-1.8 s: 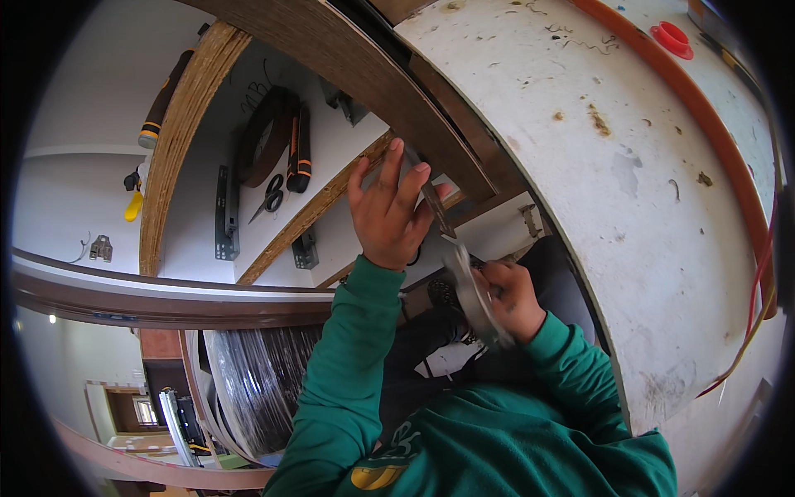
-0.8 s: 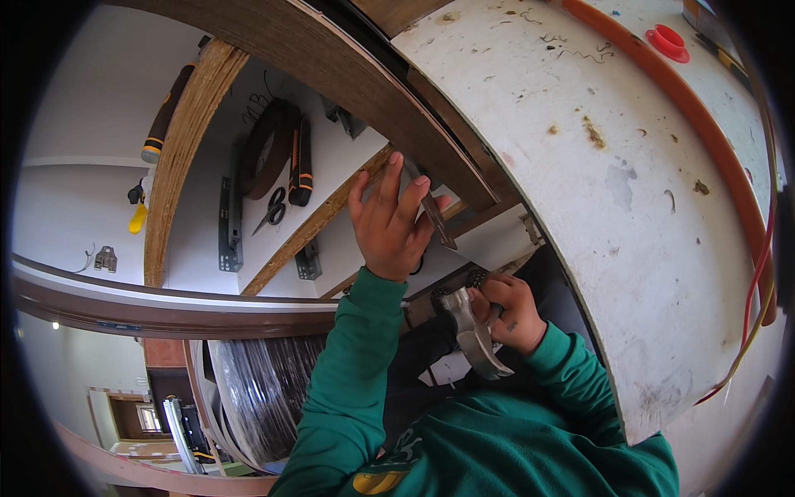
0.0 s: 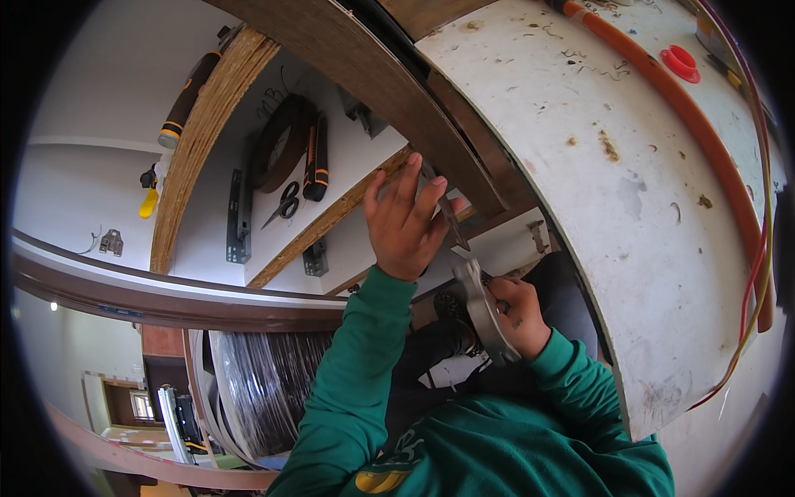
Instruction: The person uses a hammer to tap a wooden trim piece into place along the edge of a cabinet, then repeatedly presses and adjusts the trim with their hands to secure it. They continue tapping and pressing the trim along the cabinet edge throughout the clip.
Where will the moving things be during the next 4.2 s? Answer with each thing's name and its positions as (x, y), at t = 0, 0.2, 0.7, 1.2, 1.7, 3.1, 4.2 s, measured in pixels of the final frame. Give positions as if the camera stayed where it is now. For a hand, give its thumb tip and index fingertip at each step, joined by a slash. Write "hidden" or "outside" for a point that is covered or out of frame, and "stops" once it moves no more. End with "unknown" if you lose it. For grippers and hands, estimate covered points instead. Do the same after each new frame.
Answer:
claw hammer with teal grip: (484, 311) (489, 331) (499, 350) (498, 359) (483, 295) (501, 296) (509, 334)
right hand: (478, 294)/(490, 306) (480, 296)/(494, 308) (483, 304)/(486, 305) (481, 307)/(496, 314) (480, 294)/(491, 304) (493, 303)/(505, 311) (485, 302)/(491, 299)

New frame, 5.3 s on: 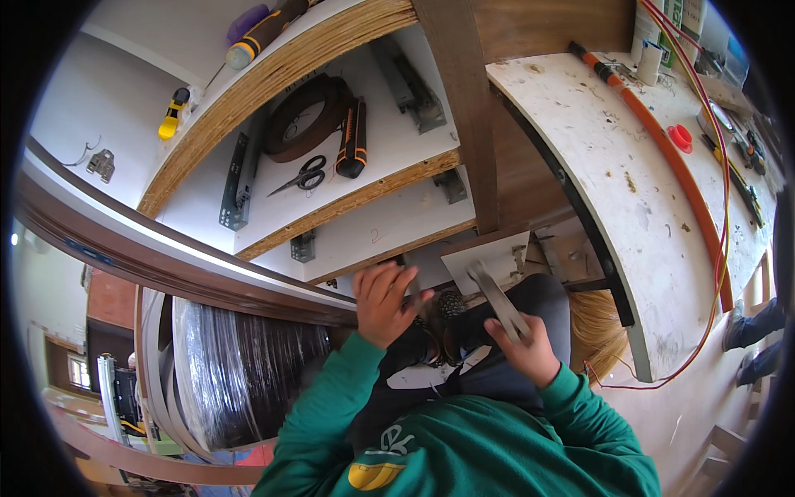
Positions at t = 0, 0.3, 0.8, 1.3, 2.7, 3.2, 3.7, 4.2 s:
claw hammer with teal grip: (501, 304) (420, 229) (396, 217) (443, 228) stops
flat steel chisel blade: (414, 291) (383, 352) (382, 334) (441, 271) (465, 273) stops
left hand: (427, 293)/(412, 269) (396, 353)/(377, 335) (397, 340)/(376, 316) (445, 286)/(443, 255) (462, 155)/(450, 149) (460, 163)/(454, 166) (456, 162)/(454, 153) (462, 166)/(462, 165)
right hand: (491, 333)/(496, 331) (437, 253)/(443, 243) (402, 225)/(404, 220) (462, 252)/(441, 251) (465, 270)/(473, 283) (466, 271)/(469, 280) (465, 272)/(463, 279) (464, 273)/(461, 278)

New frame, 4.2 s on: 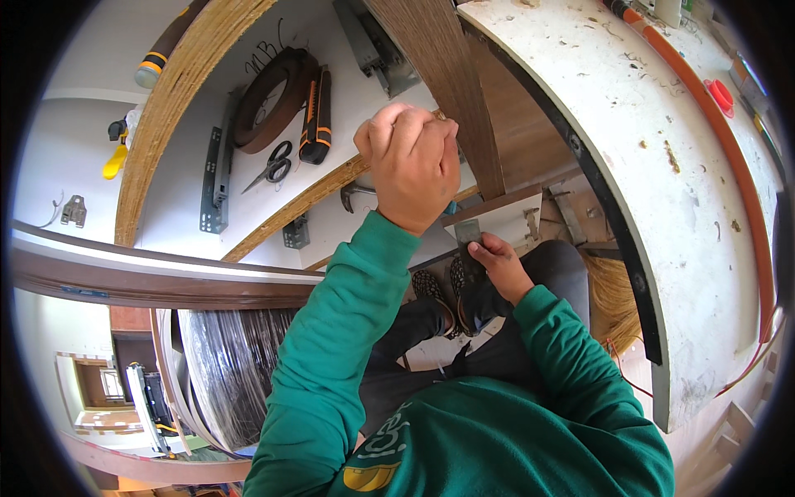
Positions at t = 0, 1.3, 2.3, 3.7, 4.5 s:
flat steel chisel blade: (470, 245) (469, 255) (466, 259) (461, 264) (457, 266)
left hand: (449, 130)/(447, 129) (455, 233)/(457, 231) (432, 345)/(435, 338) (444, 121)/(424, 105) (432, 122)/(421, 105)
right hand: (470, 245)/(467, 251) (467, 252)/(462, 255) (466, 260)/(459, 258) (462, 266)/(454, 267) (458, 268)/(455, 272)

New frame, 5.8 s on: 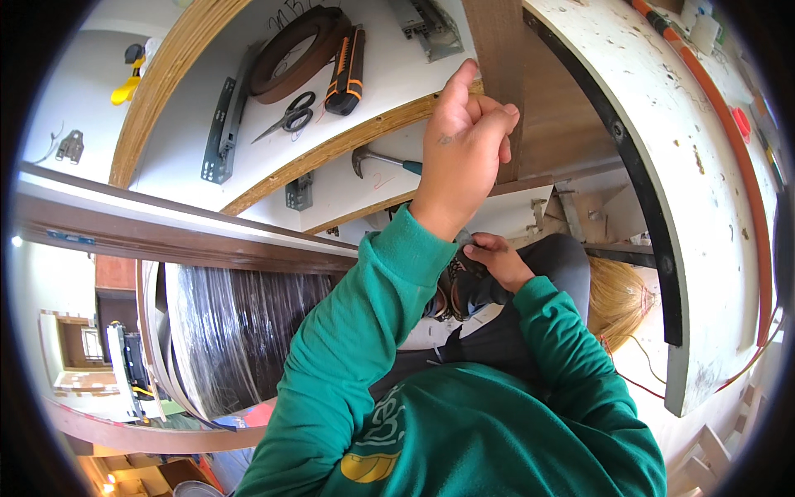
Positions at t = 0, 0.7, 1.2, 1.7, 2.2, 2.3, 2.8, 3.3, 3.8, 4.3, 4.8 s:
flat steel chisel blade: (465, 246) (465, 247) (467, 249) (464, 244) (458, 245) (457, 243) (448, 242) (447, 240) (448, 242) stops
left hand: (508, 109)/(477, 74) (479, 71)/(475, 74) (495, 99)/(491, 93) (480, 68)/(473, 61) (523, 19)/(530, 8) outside outside outside outside (491, 43)/(510, 41) (486, 62)/(512, 66)

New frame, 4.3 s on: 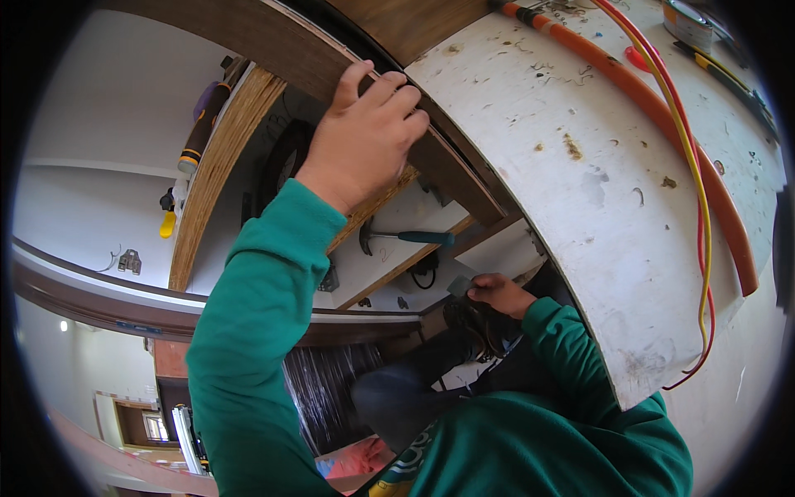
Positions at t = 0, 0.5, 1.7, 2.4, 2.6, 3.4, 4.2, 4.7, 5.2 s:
flat steel chisel blade: (463, 291) (464, 291) (510, 202) (457, 150) (453, 149) (445, 142) (442, 139) (440, 138) (436, 135)
left hand: (403, 129)/(415, 120) (409, 142)/(432, 135) (377, 170)/(361, 139) (381, 173)/(362, 140) stops
right hand: (469, 293)/(470, 294) (468, 292)/(471, 294) (496, 205)/(492, 193) (458, 161)/(457, 141) (459, 157)/(455, 142) (453, 156)/(451, 136) (449, 151)/(447, 137) (444, 146)/(445, 136) (442, 144)/(449, 137)

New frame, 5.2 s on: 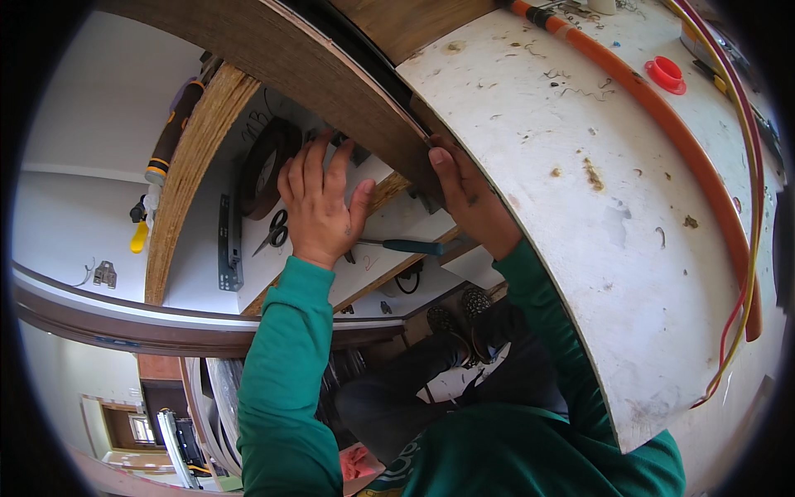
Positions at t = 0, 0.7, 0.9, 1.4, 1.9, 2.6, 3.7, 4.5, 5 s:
flat steel chisel blade: (429, 142) (436, 151) (419, 126) (419, 131) (417, 126) (460, 176) (419, 133) (422, 134) (413, 123)
left hand: (370, 180)/(348, 142) (367, 182)/(344, 142) (368, 182)/(344, 142) (369, 181)/(345, 142) (372, 181)/(346, 144) (385, 145)/(394, 116) (442, 141)/(432, 167) (446, 140)/(440, 170) (434, 134)/(430, 165)
right hand: (435, 152)/(442, 143) (437, 159)/(442, 144) (428, 151)/(435, 134) (428, 143)/(435, 123) (420, 139)/(421, 120) (462, 193)/(463, 164) (453, 166)/(441, 136) (452, 166)/(450, 144) (444, 159)/(442, 141)

